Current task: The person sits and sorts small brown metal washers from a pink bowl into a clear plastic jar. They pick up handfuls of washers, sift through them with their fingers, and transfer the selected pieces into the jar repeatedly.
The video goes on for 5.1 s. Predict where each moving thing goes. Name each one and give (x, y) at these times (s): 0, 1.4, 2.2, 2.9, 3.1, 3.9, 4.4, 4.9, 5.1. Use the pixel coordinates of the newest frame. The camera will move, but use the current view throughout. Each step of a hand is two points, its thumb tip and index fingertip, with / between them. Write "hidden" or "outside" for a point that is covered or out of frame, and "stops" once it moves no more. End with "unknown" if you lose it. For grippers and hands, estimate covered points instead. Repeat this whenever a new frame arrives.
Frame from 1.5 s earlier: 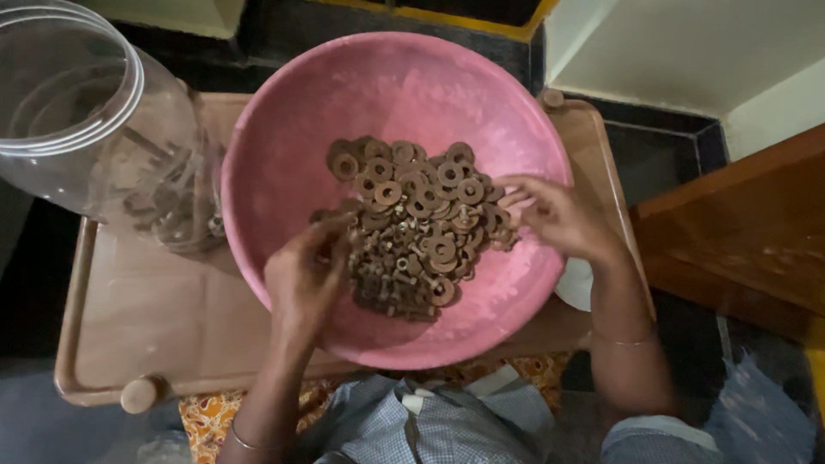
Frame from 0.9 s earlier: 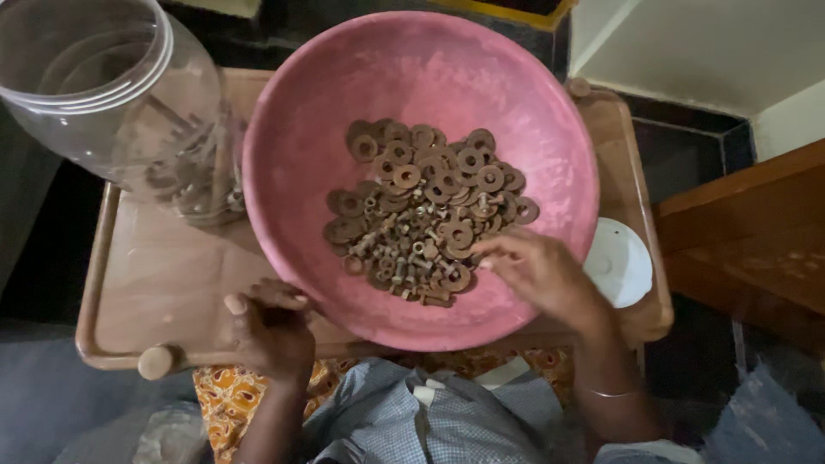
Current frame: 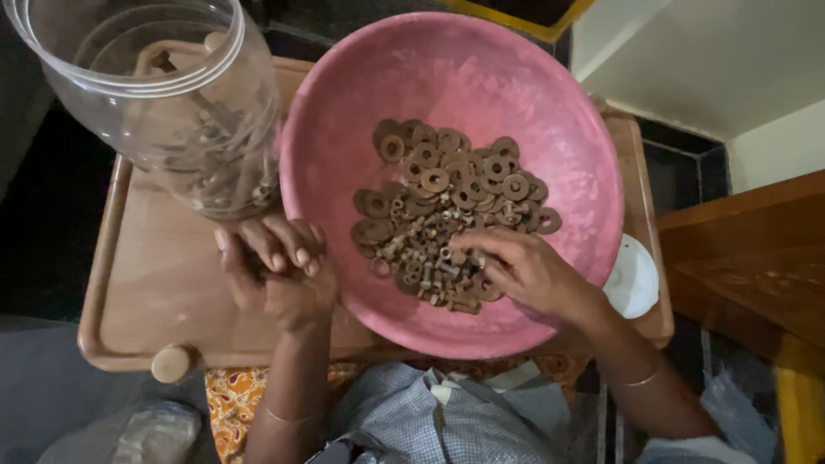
bunch of small silver bolts: hidden (533, 254) (501, 292) (489, 317) (464, 331) (358, 299) stops
left hand: (214, 238)/(273, 267) (258, 242)/(301, 255) (464, 351)/(452, 273) (482, 354)/(477, 284) (461, 331)/(471, 285) (339, 303)/(346, 262) (363, 308)/(355, 271) (374, 305)/(362, 272) (375, 305)/(361, 272)
right hand: (479, 262)/(462, 249) (547, 260)/(521, 241) (519, 303)/(489, 267) (492, 340)/(482, 295) (492, 347)/(477, 316) (463, 270)/(454, 227) (501, 221)/(519, 191) (469, 256)/(475, 241) (513, 210)/(521, 198)

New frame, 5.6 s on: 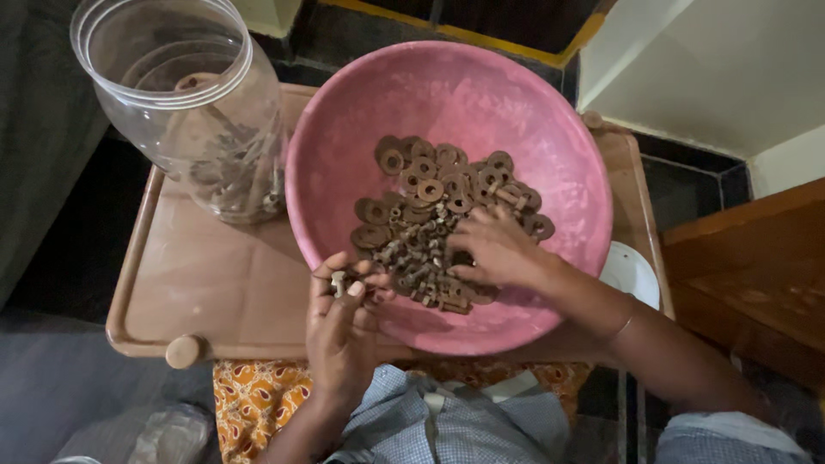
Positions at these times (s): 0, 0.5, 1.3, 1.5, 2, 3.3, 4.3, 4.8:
small white tube spacer: hidden hidden hidden hidden hidden hidden (501, 232) (429, 282)
left hand: (356, 288)/(345, 256) (354, 289)/(343, 255) (345, 287)/(335, 255) (348, 288)/(335, 254) (357, 288)/(344, 253) (292, 269)/(340, 233) (440, 290)/(438, 250) (419, 297)/(425, 291)
right hand: (452, 277)/(447, 244) (461, 236)/(451, 208) (460, 270)/(441, 241) (481, 259)/(458, 238) (450, 268)/(428, 247) (439, 274)/(447, 264) (517, 255)/(510, 245) (479, 230)/(477, 220)

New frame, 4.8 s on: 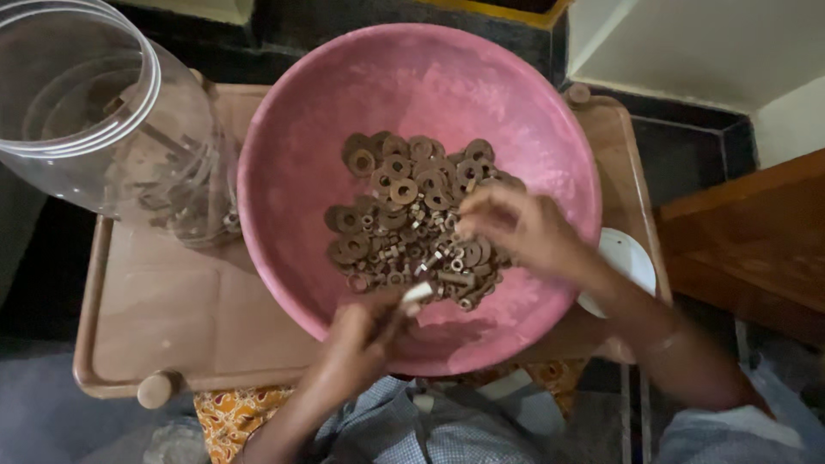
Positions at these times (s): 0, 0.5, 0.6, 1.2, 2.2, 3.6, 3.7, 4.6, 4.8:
small white tube spacer: (416, 294) (414, 289) (412, 290) (363, 302) (283, 318) hidden hidden hidden hidden
left hand: (406, 313)/(414, 303) (406, 305)/(407, 277) (410, 307)/(407, 282) (366, 305)/(371, 285) (289, 334)/(297, 302) (98, 78)/(118, 41) (75, 105)/(78, 48) (384, 315)/(366, 318) (384, 321)/(369, 320)
right hand: (468, 232)/(465, 220) (471, 210)/(486, 158) (466, 216)/(483, 162) (412, 318)/(376, 265) (389, 275)/(383, 263) (416, 207)/(404, 200) (427, 194)/(415, 186) (403, 234)/(393, 206) (427, 256)/(415, 252)

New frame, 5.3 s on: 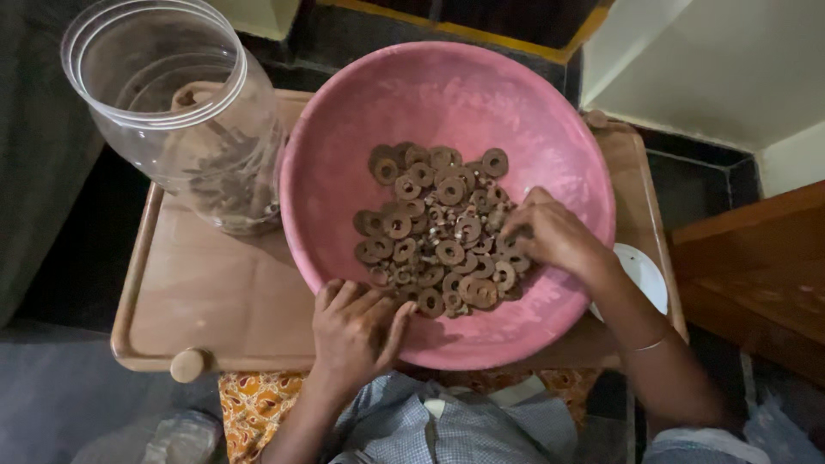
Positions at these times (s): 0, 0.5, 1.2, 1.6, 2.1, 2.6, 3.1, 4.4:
left hand: (408, 307)/(396, 304) (407, 304)/(399, 300) (446, 272)/(453, 242) (434, 268)/(440, 238) (192, 92)/(180, 31) (332, 256)/(346, 225) (419, 313)/(427, 292) (406, 294)/(415, 260)
right hand: (513, 251)/(506, 236) (515, 232)/(499, 214) (493, 248)/(475, 232) (464, 268)/(465, 221) (482, 198)/(483, 175) (498, 205)/(494, 194) (451, 268)/(458, 252) (447, 324)/(444, 308)

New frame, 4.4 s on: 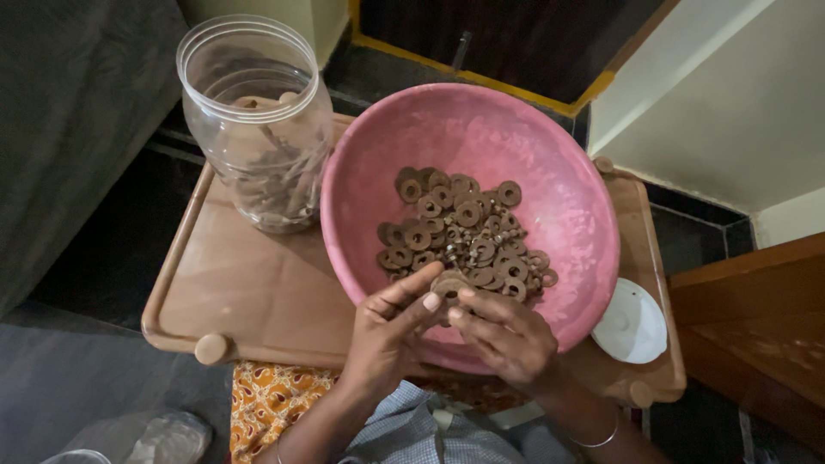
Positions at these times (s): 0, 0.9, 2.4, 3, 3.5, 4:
rusty brown washer: hidden hidden hidden hidden (493, 275) (474, 283)
left hand: (428, 298)/(436, 269) (222, 76)/(242, 52) (161, 79)/(171, 36) (322, 278)/(324, 265) (465, 313)/(466, 274) (465, 291)/(467, 275)
right hand: (464, 328)/(462, 313) (499, 320)/(481, 283) (518, 295)/(510, 257) (511, 281)/(509, 253) (512, 277)/(510, 249) (502, 269)/(502, 244)

